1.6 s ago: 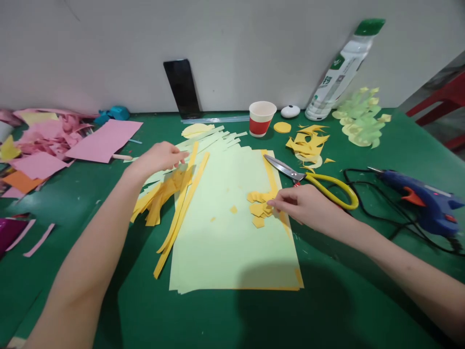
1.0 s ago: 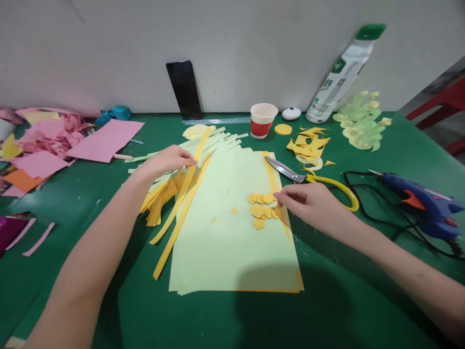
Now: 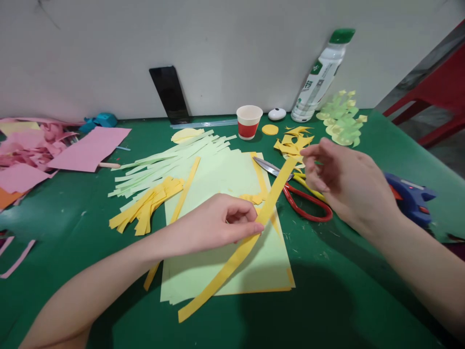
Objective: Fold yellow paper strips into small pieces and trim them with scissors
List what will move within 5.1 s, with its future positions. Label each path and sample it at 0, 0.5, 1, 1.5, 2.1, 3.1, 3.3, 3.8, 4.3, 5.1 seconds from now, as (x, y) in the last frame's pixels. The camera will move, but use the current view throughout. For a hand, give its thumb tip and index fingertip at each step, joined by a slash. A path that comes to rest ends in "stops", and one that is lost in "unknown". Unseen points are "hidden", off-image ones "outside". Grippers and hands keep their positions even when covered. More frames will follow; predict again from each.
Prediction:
long yellow paper strip: (251, 238) (257, 233) (260, 238) (276, 221) (262, 212) (252, 209) (255, 210) (263, 211) (269, 219) (278, 220)
left hand: (270, 228)/(241, 239) (271, 221)/(252, 233) (267, 207)/(262, 205) (259, 201)/(263, 209) (275, 214)/(278, 207) (261, 202)/(247, 213) (267, 211)/(253, 217) (262, 214)/(260, 236) (247, 197)/(269, 201) (256, 195)/(264, 195)
right hand: (311, 141)/(302, 156) (269, 204)/(260, 213) (258, 219)/(268, 231) (275, 194)/(280, 189) (270, 202)/(282, 194) (269, 216)/(268, 228) (260, 229)/(263, 224) (259, 221)/(271, 224) (263, 219)/(269, 231) (274, 208)/(296, 231)

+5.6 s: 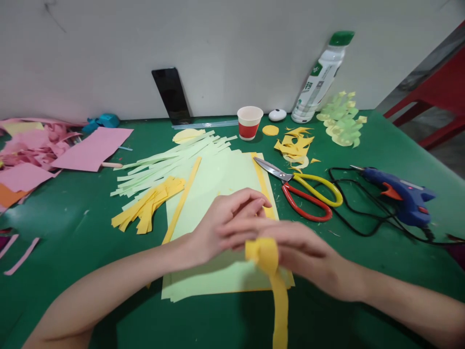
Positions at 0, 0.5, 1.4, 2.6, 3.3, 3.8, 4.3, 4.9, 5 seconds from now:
long yellow paper strip: (270, 264) (278, 222) (271, 221) (270, 225) (275, 225) (276, 236) (277, 230) (267, 237) (267, 240)
left hand: (265, 206)/(270, 215) (273, 229)/(286, 214) (269, 227)/(274, 218) (265, 220)/(266, 221) (259, 211)/(258, 215) (272, 221)/(279, 219) (272, 229)/(266, 240) (274, 230)/(262, 243) (276, 235)/(258, 246)
right hand: (257, 246)/(224, 259) (265, 216)/(289, 240) (268, 220)/(276, 238) (277, 228)/(297, 245) (289, 226)/(320, 246) (267, 228)/(289, 253) (271, 225)/(273, 241) (271, 228)/(278, 246) (272, 230)/(276, 249)

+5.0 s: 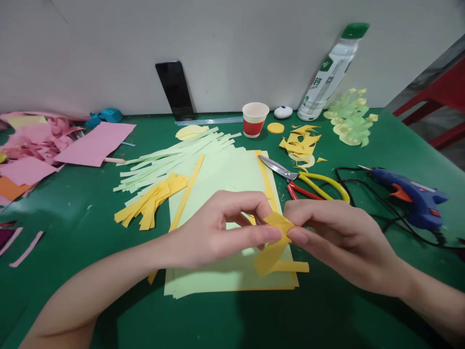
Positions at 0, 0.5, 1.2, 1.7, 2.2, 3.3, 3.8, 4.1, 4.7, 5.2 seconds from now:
long yellow paper strip: (277, 240) (277, 245) (281, 251) (285, 246) (281, 249) (281, 241) (280, 231) (280, 232) (279, 235) (277, 236)
left hand: (288, 235)/(268, 246) (278, 219)/(269, 242) (274, 218)/(270, 242) (286, 227)/(279, 239) (282, 224)/(269, 250) (284, 230)/(265, 246) (285, 230)/(273, 245) (284, 231)/(274, 249) (282, 248)/(260, 259) (283, 251)/(259, 258)
right hand: (283, 230)/(286, 250) (277, 229)/(297, 251) (277, 225)/(292, 250) (285, 220)/(300, 246) (282, 224)/(293, 248) (276, 223)/(295, 248) (288, 211)/(296, 249) (281, 236)/(295, 259) (279, 245)/(286, 255) (277, 238)/(285, 256)

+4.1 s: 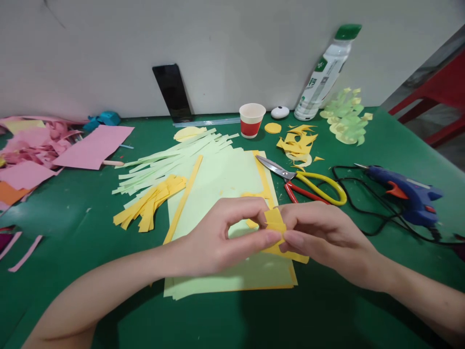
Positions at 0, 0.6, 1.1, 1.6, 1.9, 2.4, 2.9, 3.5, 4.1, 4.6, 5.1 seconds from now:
long yellow paper strip: (275, 231) (274, 234) (273, 235) (272, 231) (273, 232) (274, 224) (269, 217) (265, 214) (268, 212) (273, 233) (289, 253)
left hand: (279, 230)/(270, 248) (277, 247)/(256, 258) (278, 250)/(255, 257) (271, 225)/(270, 230) (262, 225)/(264, 229) (276, 231)/(269, 235) (274, 219)/(269, 225) (272, 222)/(264, 223) (264, 223)/(263, 228) (273, 217)/(271, 222) (272, 232)/(286, 228)
right hand: (276, 235)/(290, 257) (276, 244)/(282, 254) (272, 237)/(281, 254) (273, 231)/(278, 244) (278, 229)/(293, 247) (272, 226)/(278, 235) (274, 227)/(290, 237) (276, 217)/(279, 227) (279, 217)/(286, 225) (278, 217)/(286, 225) (280, 217)/(290, 233)

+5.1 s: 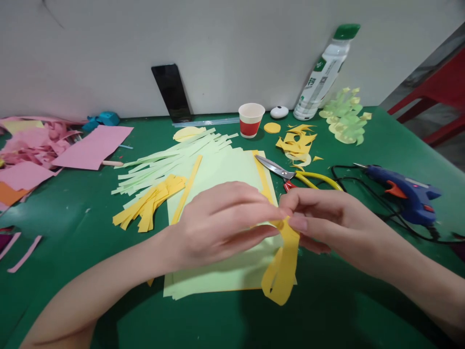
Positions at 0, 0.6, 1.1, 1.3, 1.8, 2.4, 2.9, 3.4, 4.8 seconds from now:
long yellow paper strip: (288, 252) (295, 266) (303, 280) (300, 280) (280, 247) (254, 233) (237, 234) (232, 235) (266, 195)
left hand: (271, 231)/(284, 228) (263, 224)/(274, 245) (270, 233)/(266, 263) (267, 229)/(263, 256) (266, 219)/(269, 236) (270, 207)/(262, 187) (273, 216)/(266, 206) (284, 227)/(274, 207) (273, 211)/(276, 217)
right hand: (279, 217)/(289, 232) (273, 226)/(290, 237) (269, 234)/(292, 244) (274, 237)/(289, 244) (272, 218)/(281, 226) (271, 213)/(266, 223) (268, 216)/(278, 239) (267, 224)/(286, 254) (283, 214)/(290, 235)

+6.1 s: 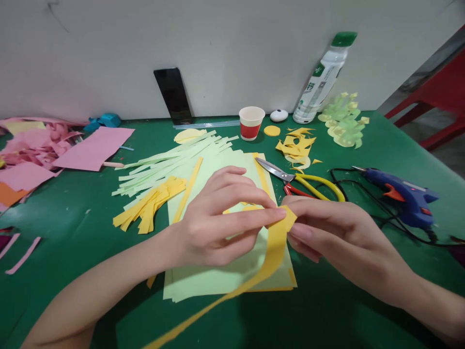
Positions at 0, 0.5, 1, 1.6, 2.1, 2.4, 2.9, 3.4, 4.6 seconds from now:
long yellow paper strip: (275, 250) (234, 237) (244, 198) (261, 195) (267, 192) (268, 198) (269, 198) (271, 201) (260, 261)
left hand: (254, 216)/(293, 238) (278, 220)/(292, 224) (279, 215)/(283, 238) (271, 208)/(264, 224) (269, 203)/(265, 206) (275, 211)/(268, 213) (273, 215)/(272, 216) (275, 218)/(272, 224) (268, 216)/(287, 218)
right hand: (284, 224)/(286, 246) (278, 214)/(269, 231) (274, 222)/(298, 258) (277, 219)/(280, 243) (276, 218)/(272, 242) (277, 218)/(274, 245) (269, 222)/(297, 247) (266, 228)/(311, 257) (281, 201)/(291, 234)

